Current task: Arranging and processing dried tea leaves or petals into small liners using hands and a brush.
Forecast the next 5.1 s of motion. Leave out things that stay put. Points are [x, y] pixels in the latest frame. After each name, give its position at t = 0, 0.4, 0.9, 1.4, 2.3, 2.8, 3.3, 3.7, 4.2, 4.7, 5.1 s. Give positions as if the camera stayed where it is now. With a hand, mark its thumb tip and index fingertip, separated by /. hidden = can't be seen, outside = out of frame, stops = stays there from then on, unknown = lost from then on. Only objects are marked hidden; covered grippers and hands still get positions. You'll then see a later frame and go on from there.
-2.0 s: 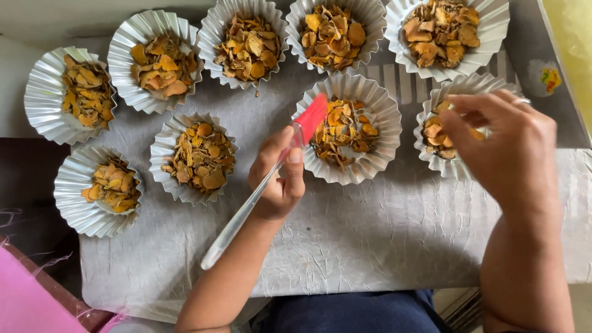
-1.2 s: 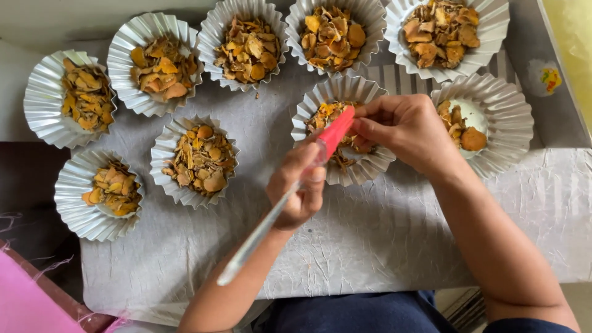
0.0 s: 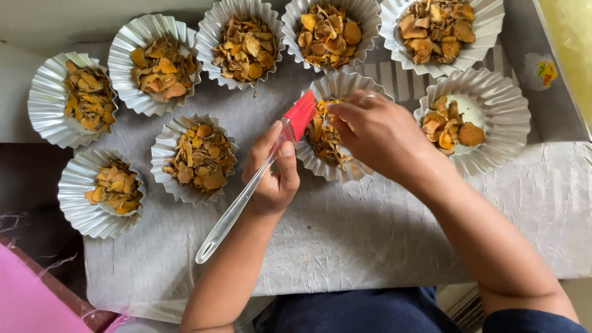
red silicone brush with clear handle: [257, 178] [258, 176] [274, 186] [266, 174] [266, 174] [299, 188] [285, 189] [253, 175] [253, 172] [281, 181] [286, 190]
dried orange slice: hidden hidden [349, 122] [436, 125] hidden hidden hidden hidden hidden hidden hidden
left hand: [285, 145]/[278, 125] [288, 145]/[282, 126] [303, 154]/[301, 131] [296, 147]/[288, 126] [299, 145]/[293, 126] [333, 164]/[337, 148] [313, 158]/[317, 142] [283, 153]/[264, 123] [280, 146]/[266, 121] [317, 154]/[308, 139] [313, 157]/[314, 143]
right hand: [330, 120]/[326, 113] [325, 128]/[333, 122] [357, 125]/[360, 120] [452, 130]/[458, 125] [353, 151]/[347, 112] [359, 129]/[355, 115] [401, 105]/[401, 101] [403, 115]/[402, 98] [336, 119]/[344, 116] [343, 130]/[347, 99] [374, 119]/[384, 91]

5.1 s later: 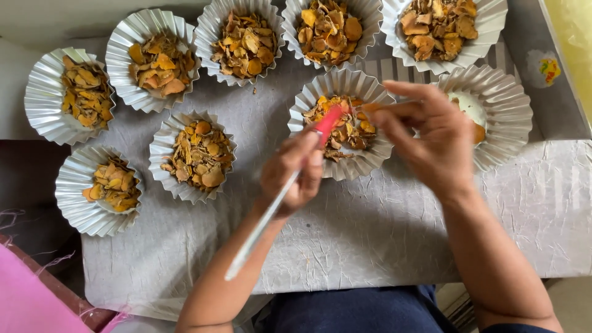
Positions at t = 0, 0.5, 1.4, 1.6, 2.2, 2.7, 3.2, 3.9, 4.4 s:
red silicone brush with clear handle: [285, 190] [263, 175] [269, 182] [290, 200] [260, 173] [259, 176] [259, 176] [264, 196] [269, 180]
left hand: [312, 156]/[313, 142] [295, 146]/[284, 125] [305, 152]/[301, 133] [325, 171]/[323, 154] [292, 145]/[283, 124] [292, 141]/[283, 122] [293, 141]/[284, 122] [296, 158]/[290, 138] [300, 148]/[294, 129]
right hand: [374, 117]/[385, 88] [393, 112]/[390, 106] [351, 141]/[352, 131] [352, 142]/[352, 129] [425, 117]/[432, 114] [331, 130]/[335, 128] [330, 130]/[336, 129] [348, 121]/[348, 109] [456, 132]/[455, 124]

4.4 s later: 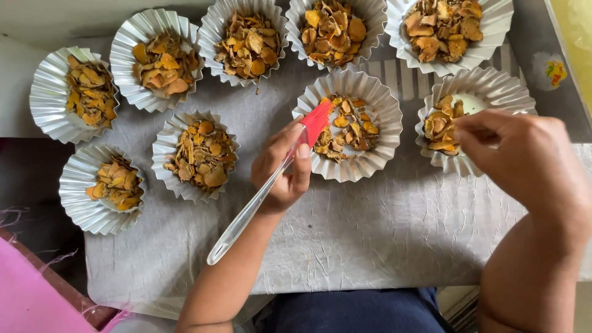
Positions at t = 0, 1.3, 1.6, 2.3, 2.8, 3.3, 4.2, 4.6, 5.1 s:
red silicone brush with clear handle: [272, 180] [264, 181] [264, 180] [285, 193] [285, 184] [282, 172] [274, 211] [272, 192] [275, 193]
left hand: [303, 149]/[297, 129] [300, 149]/[296, 129] [301, 147]/[296, 128] [311, 162]/[313, 140] [311, 155]/[306, 132] [308, 140]/[305, 118] [316, 176]/[318, 155] [309, 161]/[305, 140] [311, 161]/[310, 138]
right hand: [461, 135]/[460, 127] [353, 136]/[354, 125] [344, 134]/[352, 132] [370, 120]/[365, 120] [431, 150]/[443, 128] [352, 136]/[355, 132] [355, 140]/[358, 125] [446, 125]/[443, 124] [354, 136]/[356, 135]

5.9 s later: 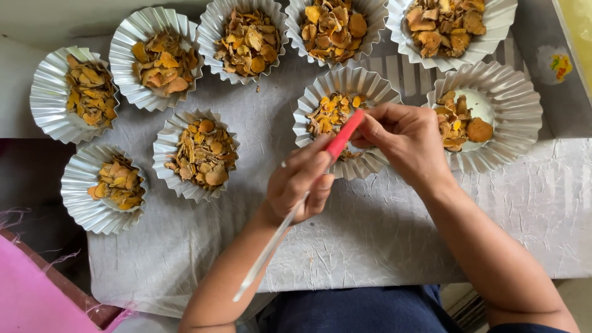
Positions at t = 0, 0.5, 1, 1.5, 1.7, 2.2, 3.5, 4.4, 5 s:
red silicone brush with clear handle: [298, 204] [304, 196] [289, 193] [287, 194] [286, 191] [297, 196] [283, 185] [285, 181] [278, 180]
left hand: [332, 177]/[332, 155] [332, 163]/[337, 147] [323, 156]/[320, 136] [320, 157]/[323, 137] [320, 158]/[323, 136] [330, 166]/[334, 144] [315, 151]/[309, 130] [317, 149]/[313, 128] [310, 149]/[307, 126]
right hand: [357, 119]/[354, 123] [387, 112]/[384, 110] [395, 133]/[400, 125] [358, 140]/[369, 132] [357, 138]/[366, 125] [355, 139]/[359, 125] [363, 112]/[376, 121] [424, 134]/[438, 124] [358, 112]/[364, 111]

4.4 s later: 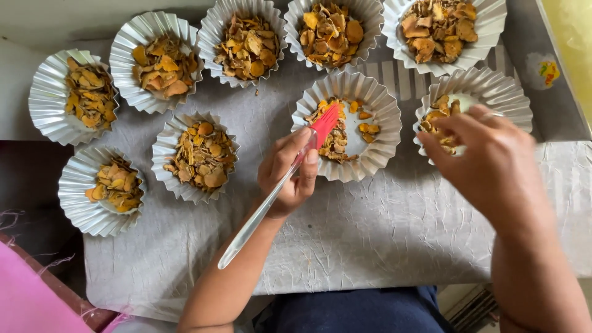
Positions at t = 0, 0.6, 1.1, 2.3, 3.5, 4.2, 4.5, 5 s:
red silicone brush with clear handle: [281, 185] [275, 184] [288, 180] [175, 287] [163, 289] [163, 233] [139, 268] [220, 187]
fluted silver liner of dried slices: [195, 157] [195, 157] [195, 157] [195, 157] [241, 151] [262, 129] stops
fluted silver liner of dried slices: hidden hidden [122, 326] [171, 239] [172, 246] [186, 168] stops
left hand: [313, 153]/[309, 132] [306, 153]/[303, 130] [316, 148]/[314, 128] [178, 289]/[200, 256] [182, 290]/[191, 277] [188, 230]/[185, 207] [172, 249]/[173, 228] [272, 161]/[272, 118]
right hand: [417, 139]/[430, 130] [353, 117]/[359, 117] [430, 128]/[432, 126] [378, 174]/[386, 155] [287, 175]/[268, 158] [324, 208]/[313, 181] [394, 193]/[393, 167] [334, 137]/[343, 117]

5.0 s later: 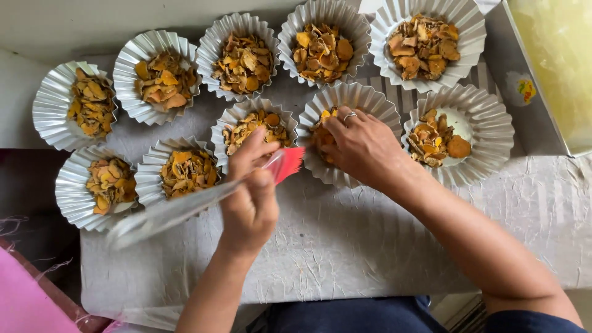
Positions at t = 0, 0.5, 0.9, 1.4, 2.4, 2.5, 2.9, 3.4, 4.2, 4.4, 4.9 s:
red silicone brush with clear handle: [211, 196] [260, 199] [302, 210] [267, 204] [307, 226] [295, 213] [269, 205] [260, 204] [306, 217] [276, 207] [262, 208]
left hand: [260, 172]/[261, 131] [317, 166]/[291, 137] [334, 168]/[332, 152] [304, 165]/[290, 147] [343, 184]/[342, 172] [330, 172]/[330, 159] [308, 166]/[295, 150] [297, 160]/[286, 145] [341, 177]/[339, 163] [313, 167]/[302, 151] [299, 166]/[283, 150]
right hand: [325, 149]/[334, 130] [359, 140]/[358, 132] [356, 143]/[357, 136] [423, 150]/[429, 138] [361, 150]/[362, 146] [377, 144]/[380, 139] [437, 136]/[446, 121] [326, 134]/[336, 131] [363, 156]/[374, 136] [419, 153]/[428, 143] [352, 149]/[352, 135]

